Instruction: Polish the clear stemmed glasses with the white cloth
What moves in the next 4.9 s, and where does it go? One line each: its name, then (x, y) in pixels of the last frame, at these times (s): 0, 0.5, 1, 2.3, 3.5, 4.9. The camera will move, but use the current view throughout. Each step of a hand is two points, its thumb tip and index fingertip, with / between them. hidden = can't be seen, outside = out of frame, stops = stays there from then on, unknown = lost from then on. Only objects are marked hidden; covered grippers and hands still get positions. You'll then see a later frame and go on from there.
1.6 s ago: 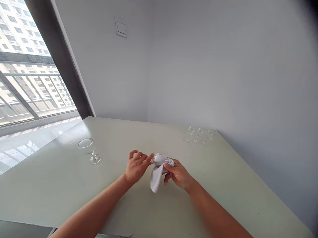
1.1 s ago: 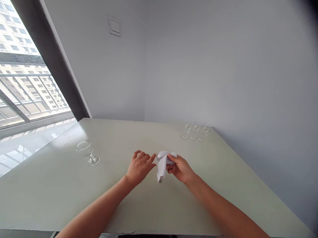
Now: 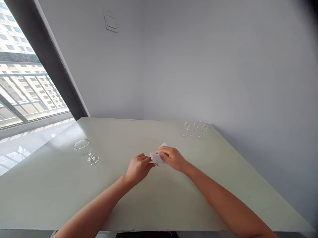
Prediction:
white cloth: (160, 157) (154, 151) (155, 160) (155, 162) (157, 164) (157, 168)
clear stemmed glass: (153, 159) (150, 152) (154, 149) (144, 152) (170, 134) (180, 131)
left hand: (152, 163)/(152, 166) (147, 156)/(147, 147) (152, 163)/(151, 148) (149, 156)/(141, 145) (160, 170)/(156, 151) (155, 161)/(156, 155)
right hand: (160, 153)/(156, 155) (158, 153)/(154, 152) (151, 159)/(152, 159) (152, 160)/(150, 159) (166, 137)/(165, 137) (176, 140)/(174, 137)

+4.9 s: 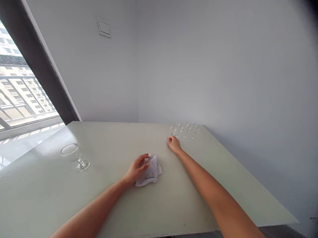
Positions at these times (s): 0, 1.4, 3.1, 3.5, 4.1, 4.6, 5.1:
white cloth: (151, 171) (164, 160) (163, 160) (157, 167) (162, 155) (159, 166) (156, 164)
clear stemmed glass: (75, 157) (92, 152) (157, 154) (156, 152) (154, 153) (153, 155) (153, 156)
left hand: (149, 164)/(150, 158) (100, 153)/(96, 150) (160, 170)/(162, 155) (152, 163)/(152, 148) (144, 162)/(148, 148) (147, 159)/(148, 148) (146, 157)/(151, 150)
right hand: (170, 142)/(168, 140) (169, 149)/(167, 151) (164, 157)/(161, 147) (156, 160)/(150, 160) (165, 151)/(162, 147) (160, 157)/(157, 158) (157, 161)/(152, 159)

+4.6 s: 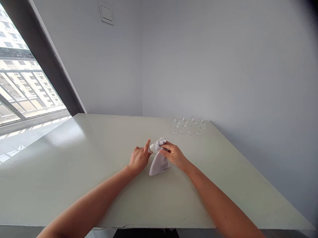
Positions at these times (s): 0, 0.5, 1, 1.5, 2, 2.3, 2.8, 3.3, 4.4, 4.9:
white cloth: (160, 159) (156, 157) (164, 165) (159, 168) (156, 161) (161, 153) (156, 146) (158, 143) (165, 144) (159, 152)
clear stemmed glass: (154, 148) (154, 149) (155, 159) (154, 160) (151, 154) (153, 155) (151, 152) (152, 146) (141, 143) (144, 141)
left hand: (148, 152)/(149, 141) (147, 149)/(152, 143) (157, 162)/(156, 162) (154, 161)/(152, 168) (152, 158)/(149, 157) (153, 154)/(151, 161) (150, 155)/(148, 160) (151, 149)/(154, 145) (142, 139)/(140, 140) (140, 137)/(145, 139)
right hand: (161, 150)/(158, 151) (158, 154)/(153, 152) (167, 161)/(163, 161) (164, 164)/(160, 165) (159, 163)/(155, 162) (166, 155)/(161, 154) (155, 156)/(152, 148) (164, 143)/(159, 143) (164, 150)/(162, 148) (157, 155)/(156, 151)

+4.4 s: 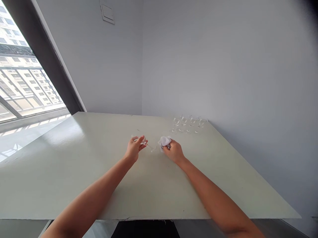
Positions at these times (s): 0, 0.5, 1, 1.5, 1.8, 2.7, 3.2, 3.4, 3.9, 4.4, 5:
white cloth: (165, 142) (160, 150) (148, 160) (157, 163) (157, 165) (154, 162) (162, 158) (164, 154) (142, 158) (149, 139) (80, 129)
clear stemmed glass: (143, 141) (147, 139) (140, 133) (166, 134) (174, 131) (167, 125) stops
left hand: (144, 137)/(142, 138) (143, 135)/(147, 136) (142, 135)/(135, 129) (161, 154)/(154, 139) (161, 158)/(160, 146) (151, 145)/(152, 145) (157, 159)/(163, 156) (150, 147)/(156, 144) (132, 141)/(137, 133) (154, 148)/(154, 138) (92, 131)/(87, 128)
right hand: (164, 147)/(163, 146) (158, 152)/(157, 148) (155, 154)/(154, 149) (165, 142)/(165, 140) (172, 135)/(172, 134) (157, 169)/(157, 156) (168, 160)/(166, 151) (176, 157)/(173, 147) (151, 183)/(147, 176) (164, 163)/(162, 166) (165, 166)/(163, 167)

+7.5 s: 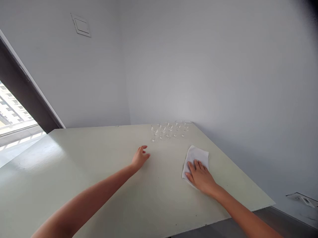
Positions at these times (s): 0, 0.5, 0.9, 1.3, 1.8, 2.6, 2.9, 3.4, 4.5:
white cloth: (196, 165) (182, 186) stops
clear stemmed glass: (161, 131) (161, 131) (161, 131) (161, 131) (161, 131) (118, 146) (88, 148) hidden (76, 149)
clear stemmed glass: (154, 133) (154, 133) (112, 137) (82, 139) stops
clear stemmed glass: (169, 130) (169, 130) (169, 130) (169, 130) (169, 130) (169, 130) (169, 130) (169, 130) (124, 152)
left hand: (148, 154)/(147, 148) (155, 138)/(155, 137) (116, 141)/(115, 140) (87, 144)/(84, 141) (149, 142)/(147, 136) (123, 147)/(121, 147) (95, 150)/(93, 150) unknown
right hand: (187, 173)/(189, 163) (167, 169)/(167, 172) (164, 166)/(163, 169) (163, 165)/(163, 169) (165, 166)/(163, 169) (164, 167)/(163, 171) (163, 168)/(162, 170) (167, 161)/(165, 161) (123, 162)/(120, 150)

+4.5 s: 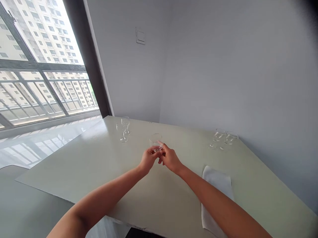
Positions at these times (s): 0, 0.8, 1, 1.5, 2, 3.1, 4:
clear stemmed glass: (157, 145) (117, 140) stops
clear stemmed glass: (216, 138) (217, 140) (217, 140) (203, 141) (171, 157) (108, 146) (107, 149)
clear stemmed glass: (228, 141) (228, 141) (228, 141) (228, 141) (228, 141) (229, 143) (200, 141)
left hand: (162, 150)/(163, 149) (123, 144)/(122, 143) (122, 144)/(121, 143) (121, 144)/(120, 143) (150, 163)/(150, 155) (113, 150)/(113, 150) (95, 155)/(91, 148)
right hand: (159, 154)/(157, 142) (212, 149)/(213, 146) (211, 145)/(214, 142) (196, 146)/(196, 145) (165, 170)/(164, 168) (225, 154)/(226, 151) (193, 146)/(193, 143)

